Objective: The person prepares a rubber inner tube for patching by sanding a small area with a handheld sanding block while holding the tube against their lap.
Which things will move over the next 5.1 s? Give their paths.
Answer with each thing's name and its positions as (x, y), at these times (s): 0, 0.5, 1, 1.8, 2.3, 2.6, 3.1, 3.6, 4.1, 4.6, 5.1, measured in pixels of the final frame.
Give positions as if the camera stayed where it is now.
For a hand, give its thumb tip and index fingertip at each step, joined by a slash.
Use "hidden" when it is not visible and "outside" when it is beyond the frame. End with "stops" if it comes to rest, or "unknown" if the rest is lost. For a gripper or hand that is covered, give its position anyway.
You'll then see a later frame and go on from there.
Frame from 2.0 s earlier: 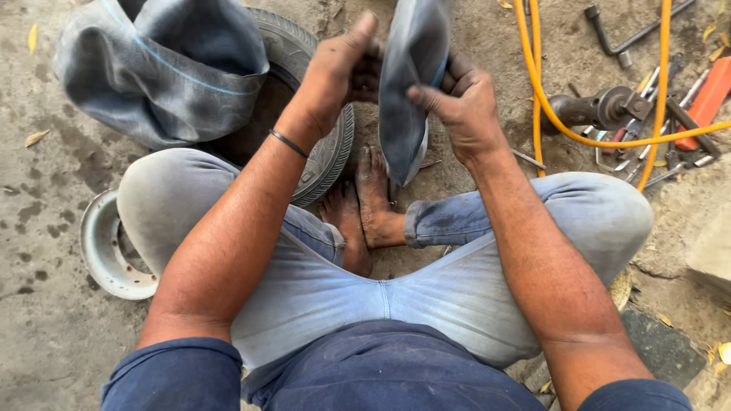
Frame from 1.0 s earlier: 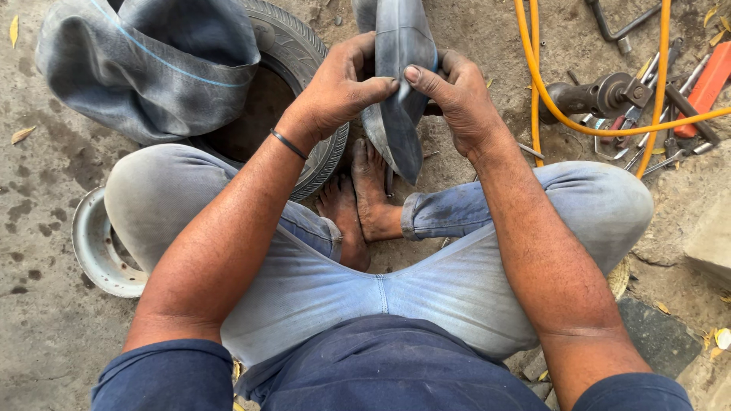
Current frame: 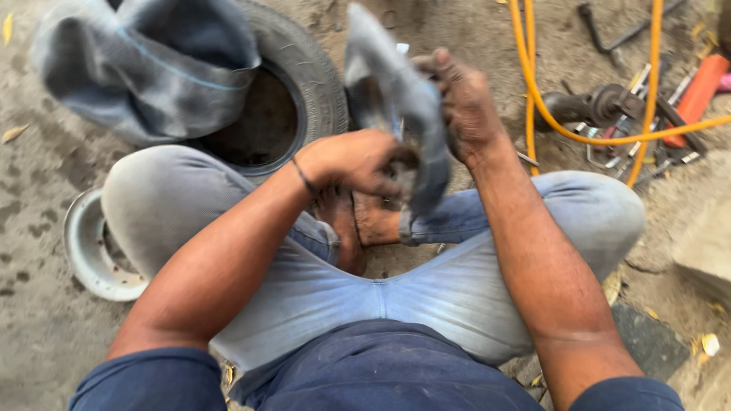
small dark inner tube with blue stripe: (400, 108) (422, 81) stops
large crumpled grey inner tube: (146, 66) (157, 81) (290, 52) (438, 80) (394, 92) (403, 81) (409, 71) (365, 134) (445, 74) (453, 82) (439, 63)
left hand: (397, 195)/(414, 171) (256, 87)/(248, 71) outside (357, 27)/(375, 17) (382, 63)/(389, 66) (388, 82)/(394, 74) (403, 94)/(410, 81) (403, 66)/(368, 77) (359, 35)/(375, 14) (408, 102)/(383, 89) (373, 41)/(377, 31)
right hand: (445, 44)/(419, 61) (411, 99)/(420, 61) (445, 77)/(406, 73) (533, 51)/(525, 54) (444, 72)/(498, 34) (391, 121)/(432, 60) (390, 120)/(454, 52) (406, 135)/(397, 131) (529, 76)/(519, 19) (535, 91)/(517, 30) (497, 67)/(501, 26)

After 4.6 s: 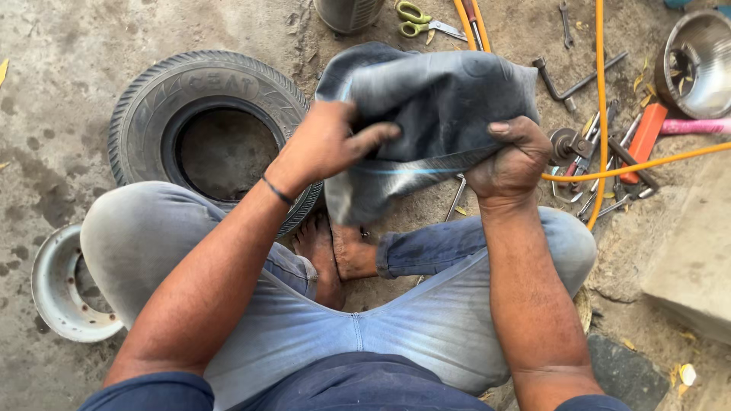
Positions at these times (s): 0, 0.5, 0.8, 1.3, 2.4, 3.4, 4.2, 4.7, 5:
large crumpled grey inner tube: (428, 120) (414, 105) (374, 54) (379, 91) (408, 131) (342, 105) (395, 143) (318, 92) (356, 129)
left hand: (392, 136)/(369, 125) (359, 85)/(362, 76) (357, 72)/(350, 73) (407, 127)/(379, 142) (393, 129)/(391, 131) (291, 32)/(297, 22) (396, 126)/(398, 101) (381, 143)/(377, 124) (402, 174)/(415, 147)
right hand: (502, 126)/(482, 76) (467, 106)/(469, 72) (414, 113)/(410, 127) (422, 109)/(399, 107) (470, 83)/(475, 71) (381, 140)/(378, 124) (451, 117)/(443, 101) (381, 125)/(413, 99) (421, 135)/(429, 106)

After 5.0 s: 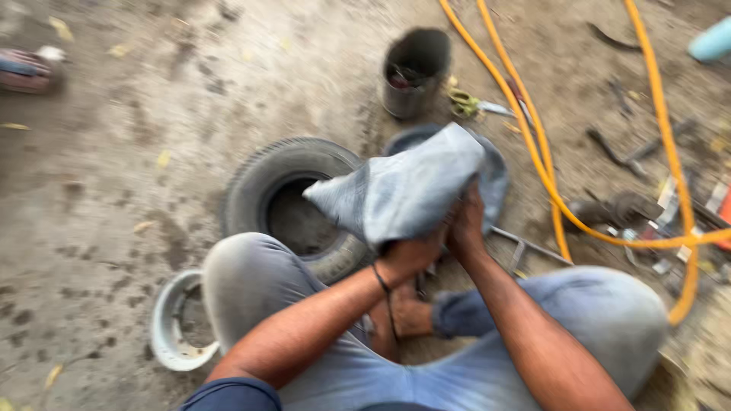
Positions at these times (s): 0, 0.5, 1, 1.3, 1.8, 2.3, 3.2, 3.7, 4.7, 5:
large crumpled grey inner tube: (405, 188) (351, 218) (419, 160) (424, 179) (407, 178) (407, 164) (419, 194) (445, 212) (427, 190) (436, 185)
left hand: (448, 228)/(459, 203) (276, 105)/(300, 111) (398, 158)/(405, 143) (398, 142)/(405, 131) (344, 135)/(369, 125) (346, 152)/(385, 141) (352, 143)/(386, 128) (385, 182)/(428, 151) (376, 144)/(399, 134) (394, 171)/(423, 159)
right hand: (463, 192)/(472, 167) (426, 236)/(397, 212) (485, 176)/(477, 162) (491, 172)/(494, 157) (482, 187)/(470, 162) (480, 183)/(469, 164) (494, 199)/(462, 179) (540, 150)/(501, 138) (482, 193)/(469, 169) (494, 163)/(483, 146)

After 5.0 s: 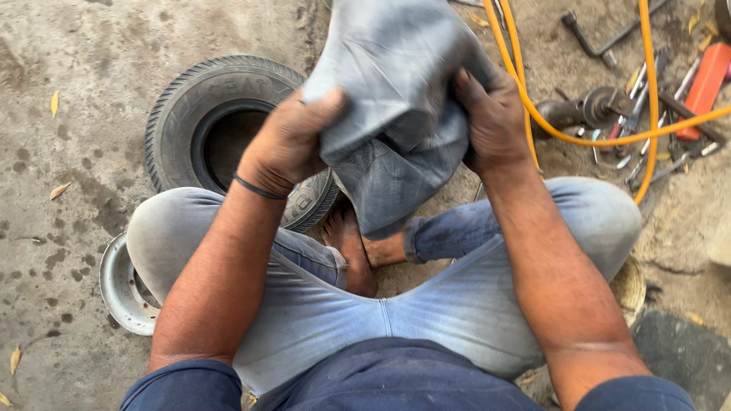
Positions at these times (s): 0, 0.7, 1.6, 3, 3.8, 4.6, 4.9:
large crumpled grey inner tube: (394, 108) (383, 176) (355, 147) (324, 122) (325, 115) (335, 120) (333, 144)
left hand: (339, 97)/(375, 76) (345, 174)/(376, 134) (297, 101)/(322, 66) (292, 99)/(304, 76) (261, 89)/(272, 67) (308, 115)/(309, 97) (307, 117)/(304, 101)
right hand: (461, 72)/(447, 50) (446, 109)/(423, 104) (429, 110)/(430, 131) (463, 81)/(458, 94) (477, 68)/(471, 85) (488, 68)/(483, 84) (486, 64)/(481, 87)

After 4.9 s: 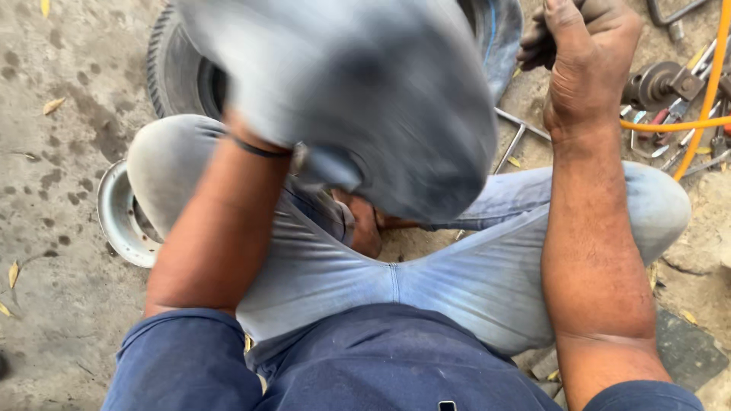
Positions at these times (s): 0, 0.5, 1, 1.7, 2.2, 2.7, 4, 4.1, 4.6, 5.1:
large crumpled grey inner tube: (354, 91) (341, 83) (351, 81) (625, 33) (550, 57) stops
small black rubber tire: (206, 80) (206, 80) (206, 80) (206, 80) (206, 80) (243, 95) hidden hidden (282, 118) (31, 192)
left hand: (328, 55)/(325, 35) (360, 71)/(352, 50) (368, 71)/(359, 53) (380, 78)/(369, 59) (334, 31)/(320, 37) (287, 20)/(280, 46) (393, 3)/(405, 28) (393, 20)/(394, 49) outside outside
right hand: (554, 7)/(541, 36) outside/(536, 4) (465, 132)/(465, 20) (540, 59)/(566, 42) (452, 91)/(459, 61) (464, 56)/(473, 24) (570, 8)/outside (555, 18)/outside (294, 133)/(287, 116) (311, 99)/(291, 72)

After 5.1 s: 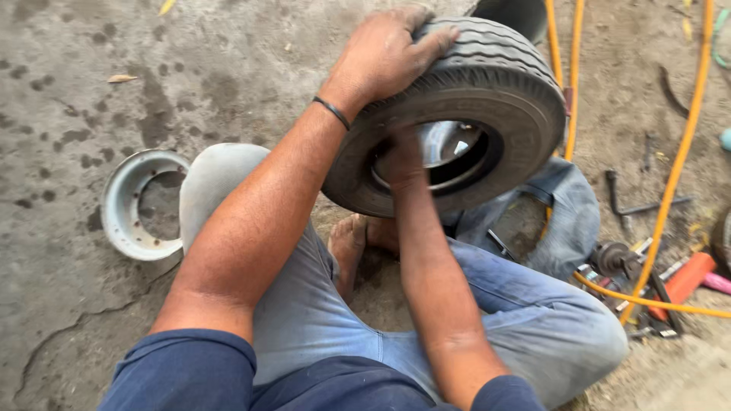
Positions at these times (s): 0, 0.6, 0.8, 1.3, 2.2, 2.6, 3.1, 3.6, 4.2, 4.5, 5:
small black rubber tire: (440, 123) (423, 119) (415, 123) (436, 132) (427, 133) (434, 137) (446, 124) (447, 132) (440, 137) (440, 136) (432, 135)
left hand: (452, 38)/(427, 20) (430, 47)/(411, 26) (434, 52)/(415, 31) (445, 60)/(423, 30) (441, 63)/(415, 27) (447, 69)/(426, 29) (464, 93)/(472, 33) (470, 112)/(479, 31) (451, 110)/(459, 32) (458, 113)/(467, 35) (456, 110)/(463, 27)
right hand: (375, 157)/(370, 132) (372, 144)/(377, 119) (350, 185)/(354, 169) (351, 152)/(355, 132) (356, 187)/(358, 159) (363, 154)/(358, 140) (395, 157)/(396, 135) (374, 172)/(365, 148) (364, 157)/(365, 129) (374, 214)/(376, 194) (363, 186)/(365, 159)

